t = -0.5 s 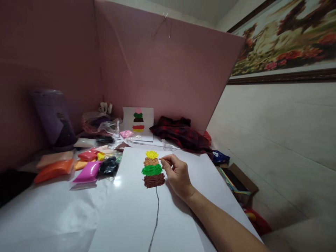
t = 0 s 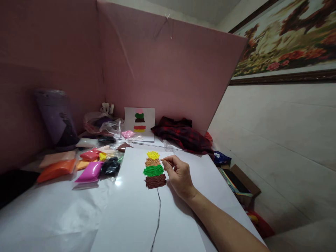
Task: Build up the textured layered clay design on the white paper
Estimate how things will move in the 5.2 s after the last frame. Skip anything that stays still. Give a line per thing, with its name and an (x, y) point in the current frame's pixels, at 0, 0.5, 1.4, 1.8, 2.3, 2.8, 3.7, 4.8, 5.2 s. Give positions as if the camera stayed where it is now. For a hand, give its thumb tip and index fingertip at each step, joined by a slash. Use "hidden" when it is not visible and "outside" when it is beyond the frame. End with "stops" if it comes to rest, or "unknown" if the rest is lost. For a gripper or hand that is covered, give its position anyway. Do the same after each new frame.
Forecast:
thin tan clay strand: (162, 160) (179, 149) (164, 160) (157, 162) (157, 166) stops
right hand: (164, 161)/(162, 163) (180, 150)/(179, 151) (166, 159)/(166, 160) (161, 166)/(158, 166) (159, 168)/(156, 169) (160, 168)/(157, 167) (159, 168)/(159, 170) (160, 169)/(158, 166) (161, 168)/(157, 167)

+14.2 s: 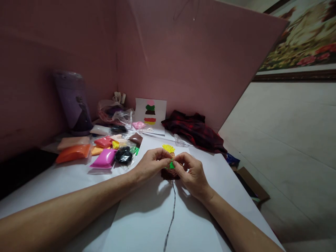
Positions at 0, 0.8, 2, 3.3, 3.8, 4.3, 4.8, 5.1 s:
thin tan clay strand: (172, 160) (172, 158) (171, 155) (169, 155) (167, 154) (167, 154) (171, 156) (170, 158)
left hand: (174, 160)/(172, 161) (172, 158)/(169, 161) (171, 152)/(168, 157) (173, 154)/(172, 156) (170, 151)/(167, 156) (170, 151)/(167, 155) (174, 156)/(171, 160) (174, 159)/(172, 160)
right hand: (174, 162)/(173, 164) (173, 163)/(171, 159) (176, 160)/(175, 157) (177, 157)/(175, 157) (175, 160)/(174, 158) (175, 161)/(175, 154) (175, 160)/(174, 158) (176, 159)/(176, 158)

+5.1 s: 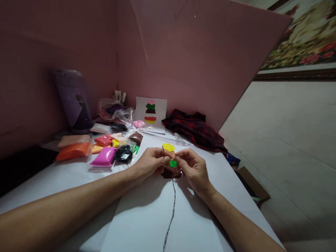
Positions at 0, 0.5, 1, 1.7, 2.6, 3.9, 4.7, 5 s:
thin tan clay strand: (171, 156) (171, 156) (171, 157) (172, 158) (172, 161) stops
left hand: (174, 157)/(172, 159) (175, 156)/(173, 160) (174, 157)/(170, 154) (175, 158)/(171, 163) (176, 162)/(172, 168) stops

